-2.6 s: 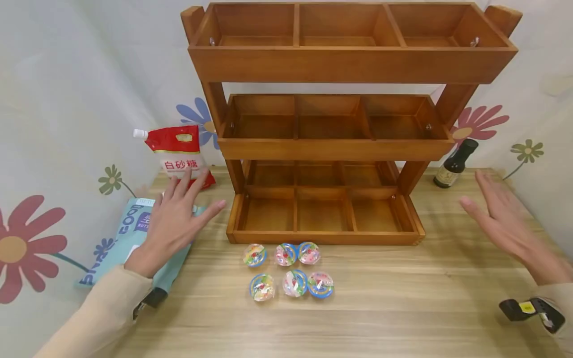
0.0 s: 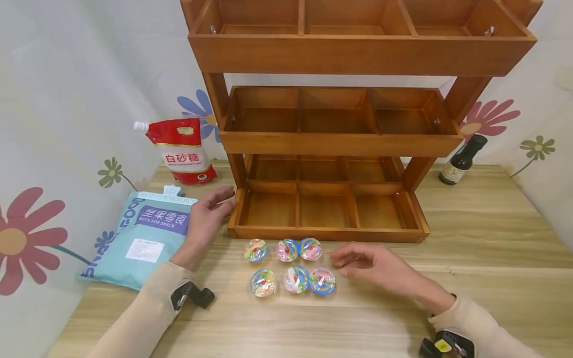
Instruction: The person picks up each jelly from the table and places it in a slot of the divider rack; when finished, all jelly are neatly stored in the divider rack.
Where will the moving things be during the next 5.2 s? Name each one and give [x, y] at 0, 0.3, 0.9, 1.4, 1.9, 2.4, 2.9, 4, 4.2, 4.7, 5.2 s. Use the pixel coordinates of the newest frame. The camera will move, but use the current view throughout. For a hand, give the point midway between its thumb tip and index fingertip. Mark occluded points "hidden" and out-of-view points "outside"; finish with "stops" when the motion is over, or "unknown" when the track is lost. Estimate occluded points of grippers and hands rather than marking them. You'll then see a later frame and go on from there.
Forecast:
pink jelly cup with blue-rimmed lid: [322, 281] [322, 281] [322, 281] [322, 280] [321, 278] [323, 252] [304, 223] [271, 200] [267, 199] [259, 197] [259, 200]
right hand: [329, 262] [326, 268] [318, 274] [316, 277] [314, 276] [317, 253] [300, 226] [267, 201] [263, 201] [255, 198] [256, 201]

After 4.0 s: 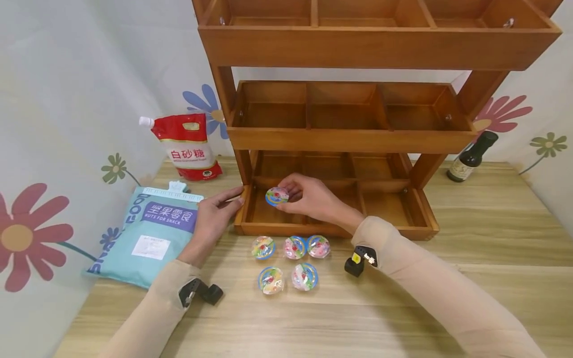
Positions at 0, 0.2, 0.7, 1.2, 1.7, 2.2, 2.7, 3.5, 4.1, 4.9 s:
pink jelly cup with blue-rimmed lid: [278, 197] [273, 196] [265, 194] stops
right hand: [274, 199] [270, 198] [261, 195] [262, 198] [261, 195] [263, 195] [280, 198] [305, 229] [317, 243] [312, 245]

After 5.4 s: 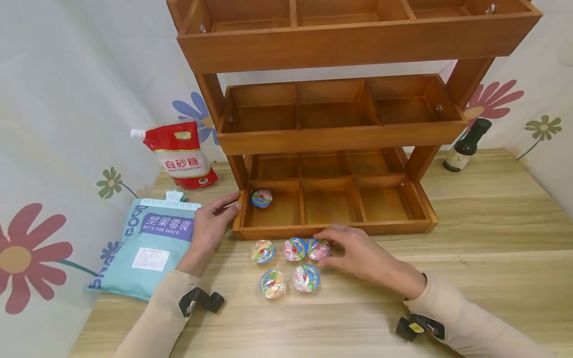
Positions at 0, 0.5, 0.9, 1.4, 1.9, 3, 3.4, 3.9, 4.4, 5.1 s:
pink jelly cup with blue-rimmed lid: [319, 249] [320, 251] [317, 248] [300, 232] [280, 214] [266, 205] [269, 205] [261, 209] [259, 211] [261, 215]
right hand: [309, 249] [310, 248] [308, 247] [294, 233] [274, 216] [260, 205] [261, 206] [254, 210] stops

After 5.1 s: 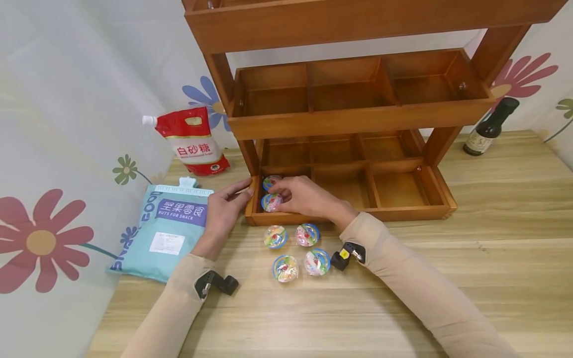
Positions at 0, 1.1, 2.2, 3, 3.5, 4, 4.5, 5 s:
right hand: [266, 200] [268, 203] [278, 199] [299, 220] [301, 226] [300, 232] [299, 236] [299, 237]

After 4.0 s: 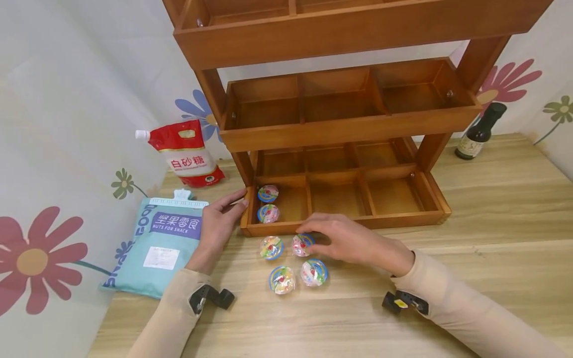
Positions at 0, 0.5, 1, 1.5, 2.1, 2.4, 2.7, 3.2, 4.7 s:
pink jelly cup with blue-rimmed lid: [303, 245] [303, 245] [303, 245] [302, 245] [301, 243] [301, 235] [304, 221] [308, 202] [314, 181]
right hand: [296, 241] [295, 245] [295, 246] [293, 244] [293, 243] [293, 236] [296, 225] [302, 205] [307, 183]

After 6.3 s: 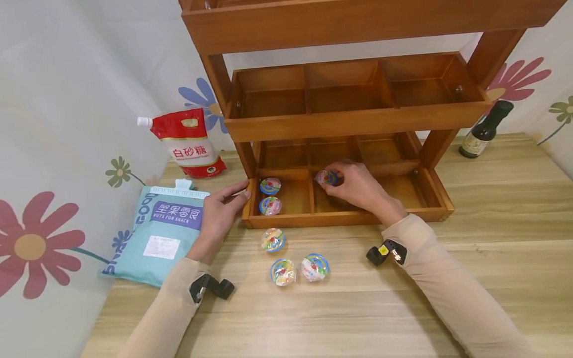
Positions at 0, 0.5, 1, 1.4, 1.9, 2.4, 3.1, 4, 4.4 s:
right hand: [319, 180] [318, 182] [317, 183] [318, 184] [323, 180] [318, 186] [311, 230] [306, 262] [306, 265]

